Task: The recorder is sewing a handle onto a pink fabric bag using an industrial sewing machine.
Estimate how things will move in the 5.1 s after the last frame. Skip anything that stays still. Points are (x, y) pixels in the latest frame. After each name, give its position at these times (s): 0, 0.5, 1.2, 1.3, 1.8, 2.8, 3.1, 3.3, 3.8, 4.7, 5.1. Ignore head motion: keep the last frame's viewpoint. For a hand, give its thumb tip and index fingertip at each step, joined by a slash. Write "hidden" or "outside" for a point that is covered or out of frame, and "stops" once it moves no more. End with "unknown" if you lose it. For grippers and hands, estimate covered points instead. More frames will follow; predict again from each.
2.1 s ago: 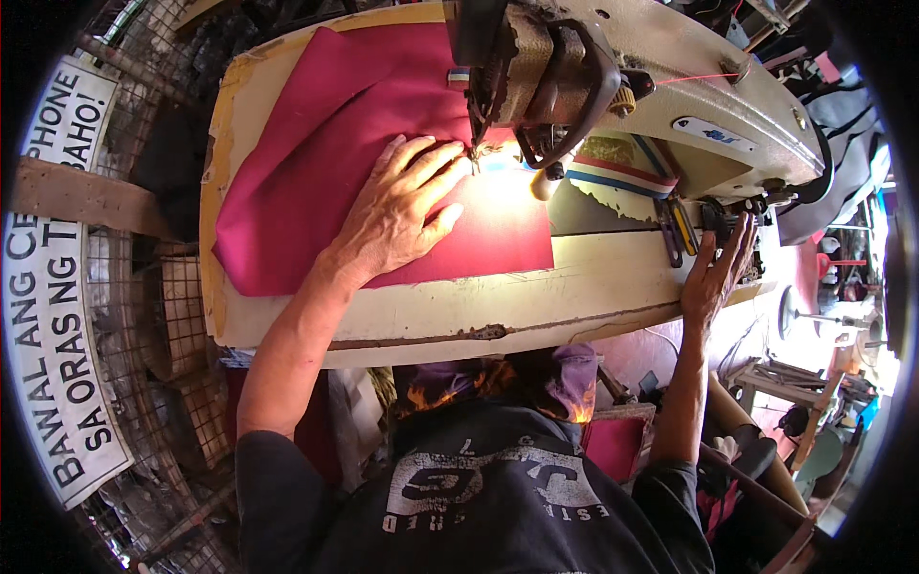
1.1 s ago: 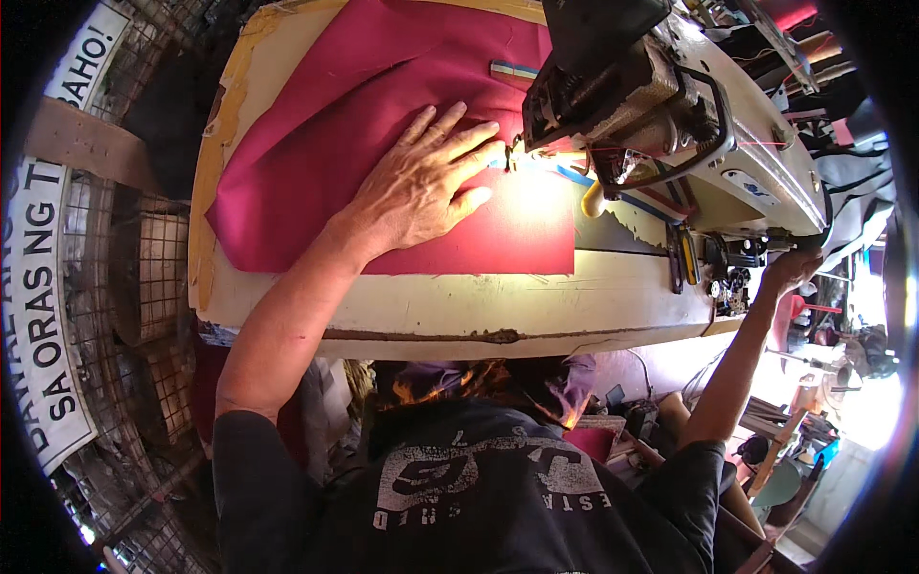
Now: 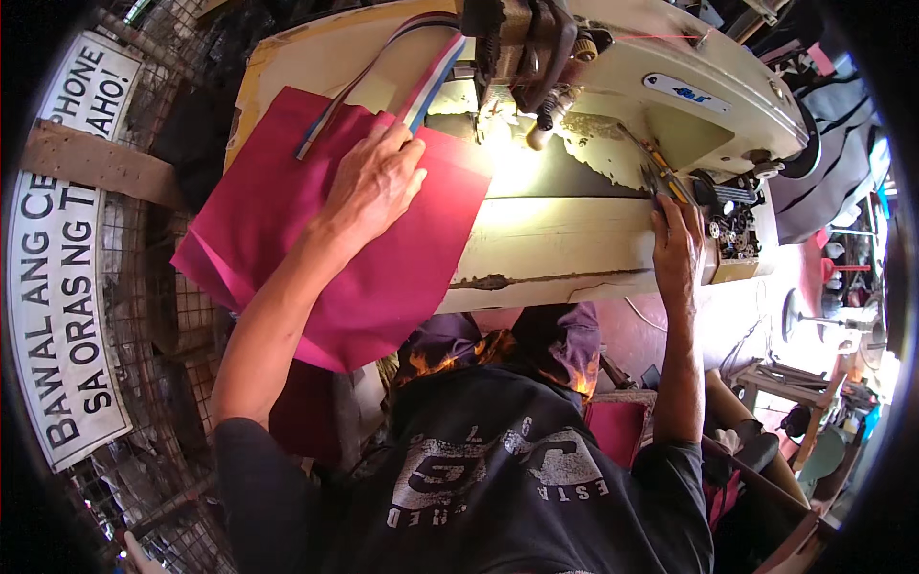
pink fabric bag with striped handle: (337, 230) (342, 231) (340, 236) (339, 234) (337, 229) (335, 221) (324, 233) (323, 225) (297, 231) (185, 199) (167, 205)
dark thread snips: (656, 194) (512, 212) (417, 177) (405, 177) (379, 163) (549, 202) (550, 197) (552, 196) (401, 168) (302, 188) (244, 155)
left hand: (419, 171)/(416, 149) (432, 142)/(421, 148) (365, 119)/(370, 112) (348, 145)/(358, 132) (354, 153)/(353, 144) (453, 206)/(417, 178) (482, 221)/(419, 180) (436, 200)/(406, 180) (315, 165)/(325, 156) (124, 201)/(154, 175) (96, 220)/(127, 176)
right hand: (660, 216)/(665, 192) (534, 220)/(522, 193) (413, 185)/(427, 174) (403, 187)/(419, 170) (378, 175)/(400, 158) (536, 209)/(547, 194) (536, 205)/(544, 194) (539, 206)/(545, 196) (405, 185)/(415, 169) (294, 207)/(311, 184) (239, 183)/(259, 173)

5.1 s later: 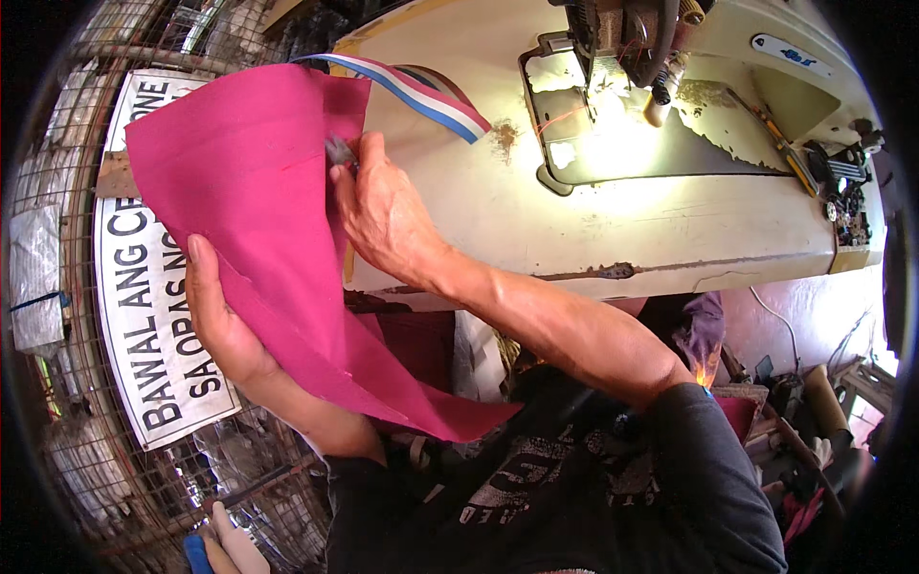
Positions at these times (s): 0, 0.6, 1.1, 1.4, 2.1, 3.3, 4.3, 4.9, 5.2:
pink fabric bag with striped handle: (266, 215) (453, 175) (485, 202) (488, 219) (480, 231) hidden (529, 196) stops
dark thread snips: (342, 155) (719, 198) (740, 187) (747, 202) stops
left hand: (187, 241)/(217, 194) (513, 85)/(489, 120) (468, 201)/(432, 163) (477, 200)/(435, 159) (449, 224)/(406, 188) unknown
right hand: (342, 182)/(362, 171) (712, 201)/(718, 172) (735, 196)/(743, 162) (555, 238)/(551, 182) (524, 233)/(530, 162) (623, 133)/(607, 120) (619, 201)/(635, 141) (631, 190)/(648, 138) (628, 183)/(642, 128)

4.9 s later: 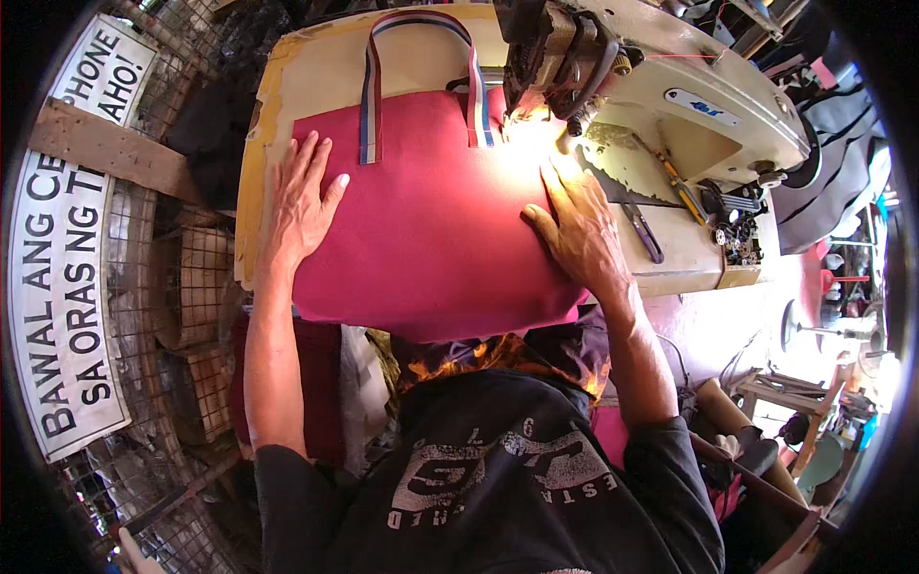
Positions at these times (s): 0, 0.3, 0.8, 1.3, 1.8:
left hand: (342, 177)/(322, 140) (334, 175)/(318, 139) (328, 177)/(311, 141) (381, 458)/(390, 454) (389, 389)/(402, 377)
right hand: (530, 212)/(552, 168) (528, 206)/(548, 159) (521, 203)/(539, 156) (631, 203)/(631, 183) (646, 246)/(649, 224)

